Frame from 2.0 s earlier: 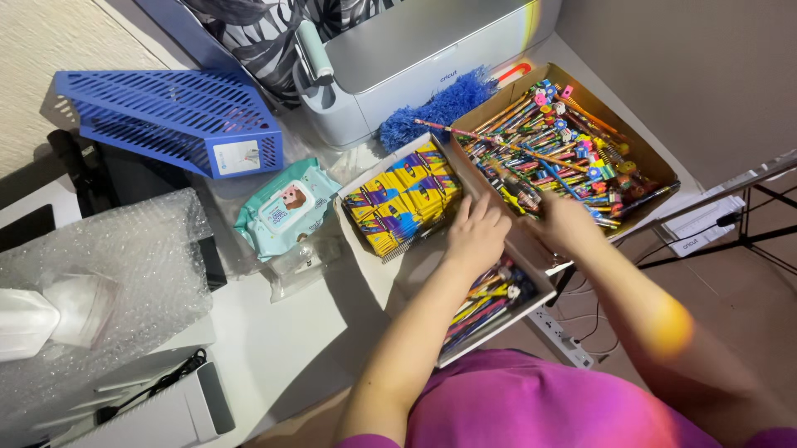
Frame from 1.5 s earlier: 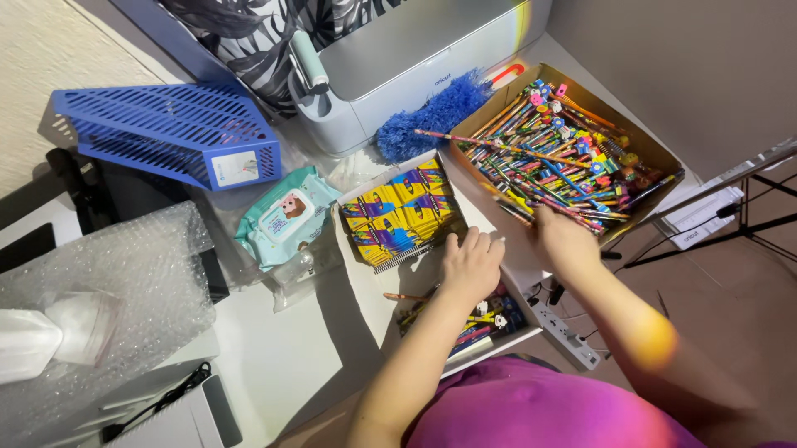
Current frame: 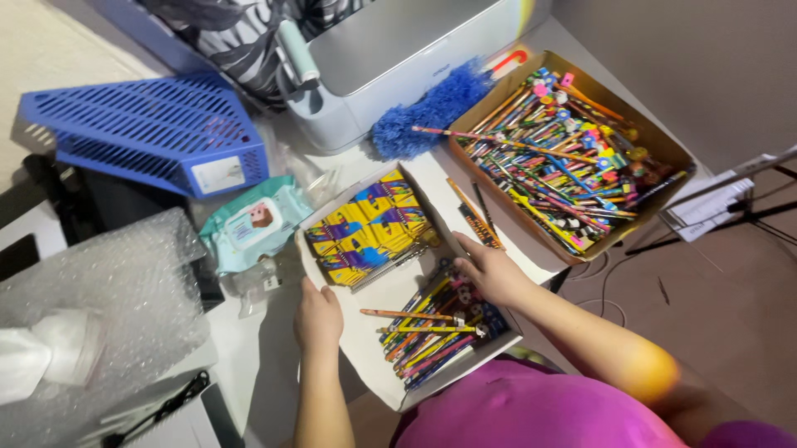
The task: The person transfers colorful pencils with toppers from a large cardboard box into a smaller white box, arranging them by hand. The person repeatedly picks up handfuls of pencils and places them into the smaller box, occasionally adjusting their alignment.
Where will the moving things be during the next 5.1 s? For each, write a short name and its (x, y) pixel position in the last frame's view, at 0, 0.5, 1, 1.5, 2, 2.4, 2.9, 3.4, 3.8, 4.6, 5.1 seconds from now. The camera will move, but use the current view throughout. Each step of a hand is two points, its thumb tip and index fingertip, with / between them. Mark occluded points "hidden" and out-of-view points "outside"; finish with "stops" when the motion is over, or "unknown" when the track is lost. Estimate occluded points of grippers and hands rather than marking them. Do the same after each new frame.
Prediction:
bunch of pink, yellow and purple pencils with toppers: hidden hidden (570, 201) (577, 154) (667, 105) (676, 121) (588, 175) (489, 239) (574, 217) (593, 199) (578, 214)
left hand: (324, 288)/(309, 280) (332, 289)/(307, 266) (334, 287)/(308, 267) (336, 285)/(311, 264) (461, 263)/(457, 236) (482, 264)/(482, 239) (530, 238)/(530, 245) (414, 298)/(425, 298) (414, 324)/(416, 311) (409, 317)/(403, 314) (422, 336)/(425, 301)
right hand: (459, 260)/(454, 234) (552, 246)/(552, 245) (527, 229)/(544, 187) (567, 178)/(581, 165) (629, 123)/(654, 98) (694, 100)/(679, 103) (608, 140)/(595, 150) (495, 201)/(487, 201) (576, 184)/(577, 190) (599, 169)/(596, 171) (585, 187)/(582, 193)

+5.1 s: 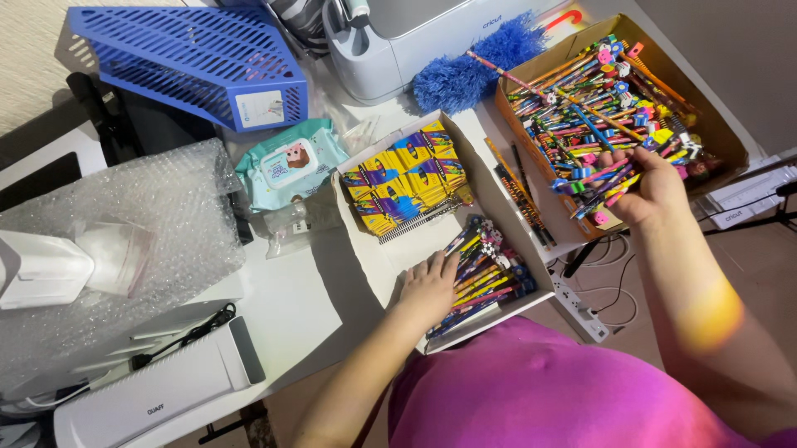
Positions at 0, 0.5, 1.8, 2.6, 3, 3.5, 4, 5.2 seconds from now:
bunch of pink, yellow and purple pencils with toppers: (623, 177) (566, 187) (516, 229) (497, 235) (491, 259) (476, 260) stops
left hand: (450, 286)/(455, 253) (469, 295)/(455, 254) (498, 257)/(503, 232) (507, 240)/(495, 224) (503, 276)/(504, 253) (493, 291)/(486, 265) (482, 296)/(488, 270) (455, 319)/(467, 270)
right hand: (634, 149)/(630, 155) (581, 146)/(568, 148) (533, 178)/(523, 175) (500, 213)/(498, 213) (608, 146)/(594, 148) (557, 177)/(553, 158) (516, 166)/(512, 161) (520, 231)/(512, 216)

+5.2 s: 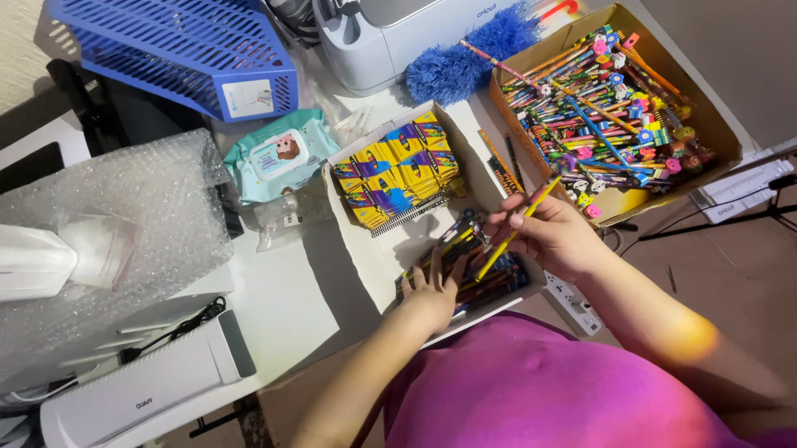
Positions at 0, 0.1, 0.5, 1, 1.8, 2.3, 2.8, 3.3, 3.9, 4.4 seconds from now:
bunch of orange, blue and green pencils with toppers: hidden hidden hidden hidden (604, 145) (621, 141) (723, 62) (706, 101) (671, 98) (567, 143)
left hand: (446, 309)/(459, 260) (451, 306)/(460, 259) (475, 269)/(468, 231) (459, 305)/(452, 308) (465, 300)/(434, 258) (457, 297)/(429, 259) (492, 234)/(489, 204) (527, 219)/(527, 192) (577, 174)/(560, 143) (586, 191)/(599, 169)
right hand: (513, 220)/(504, 205) (510, 219)/(501, 205) (525, 205)/(505, 203) (590, 195)/(587, 169) (574, 180)/(588, 159) (607, 172)/(592, 171) (712, 46)/(717, 44) (732, 79)/(731, 76) (728, 68)/(720, 63) (622, 115)/(612, 108)

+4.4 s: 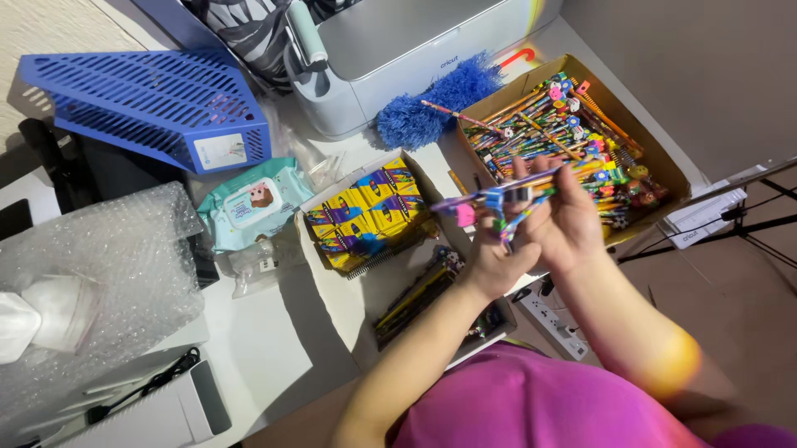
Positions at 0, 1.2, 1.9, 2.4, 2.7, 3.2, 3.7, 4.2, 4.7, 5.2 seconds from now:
bunch of orange, blue and green pencils with toppers: (517, 195) (403, 250) (402, 269) (396, 268) (403, 274) (435, 290) (435, 295) (436, 301) (426, 293) (432, 297)
left hand: (535, 243)/(544, 224) (421, 255)/(397, 209) (423, 270)/(415, 239) (408, 268)/(406, 228) (430, 280)/(433, 263) (458, 318)/(447, 268) (460, 333)/(429, 283) (441, 333)/(435, 325) (420, 328)/(412, 318) (405, 343)/(431, 300)
right hand: (566, 167)/(556, 162) (432, 250)/(431, 241) (487, 248)/(491, 241) (415, 306)/(420, 293) (414, 322)/(420, 304) (436, 258)/(420, 240) (476, 293)/(473, 281) (466, 276)/(461, 263) (537, 253)/(535, 238) (463, 330)/(456, 308)

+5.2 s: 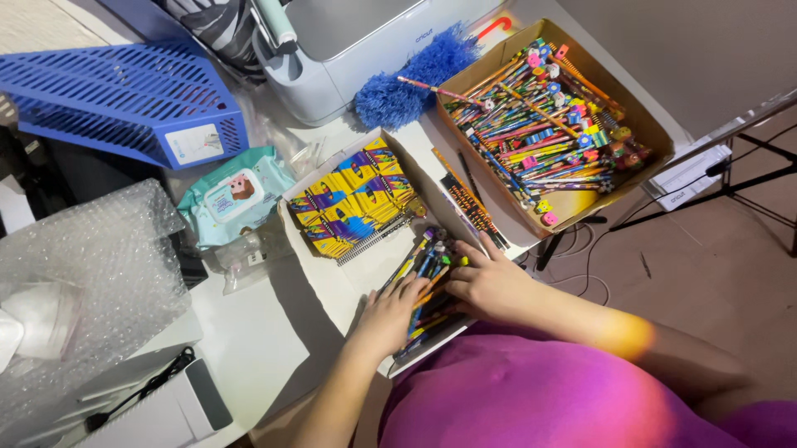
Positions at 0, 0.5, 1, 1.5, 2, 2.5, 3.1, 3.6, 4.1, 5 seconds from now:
bunch of orange, blue and green pencils with toppers: (426, 276) (442, 268) stops
bunch of striped and dotted pencils with fruit toppers: hidden hidden hidden (610, 120) (592, 94) (476, 159) (412, 232) (387, 251) (419, 226) (481, 292)
left hand: (402, 325)/(425, 279) (429, 320)/(409, 251) (402, 300)/(408, 257) (434, 310)/(431, 251) (444, 279)/(442, 242) (485, 178)/(487, 140) (435, 227)/(431, 214) (404, 243)/(406, 231) (443, 240)/(443, 244) (493, 301)/(494, 269)
right hand: (460, 307)/(451, 286) (506, 228)/(502, 223) (601, 133)/(609, 128) (594, 127)/(611, 147) (613, 125)/(607, 100) (519, 165)/(497, 155) (587, 118)/(599, 94) (633, 84)/(632, 80) (592, 170)/(578, 169) (512, 328)/(460, 274)

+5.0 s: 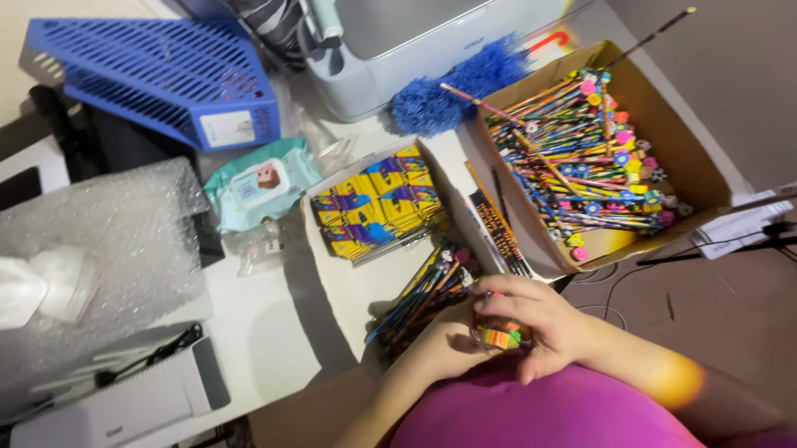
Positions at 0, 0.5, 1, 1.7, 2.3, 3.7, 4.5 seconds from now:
bunch of striped and dotted pencils with fruit toppers: (498, 331) (423, 235) (425, 234) (411, 246) (404, 250) stops
left hand: (510, 340)/(515, 304) (441, 267)/(419, 245) (433, 252)/(415, 230) (418, 266)/(411, 233) (420, 340)/(406, 300) (399, 310)/(404, 260) (401, 264)/(405, 264)
right hand: (528, 381)/(479, 309) (403, 288)/(411, 279) (401, 305)/(417, 276) (429, 288)/(427, 274) (434, 282)/(437, 270) (447, 269)/(446, 267) (455, 263)/(448, 247)

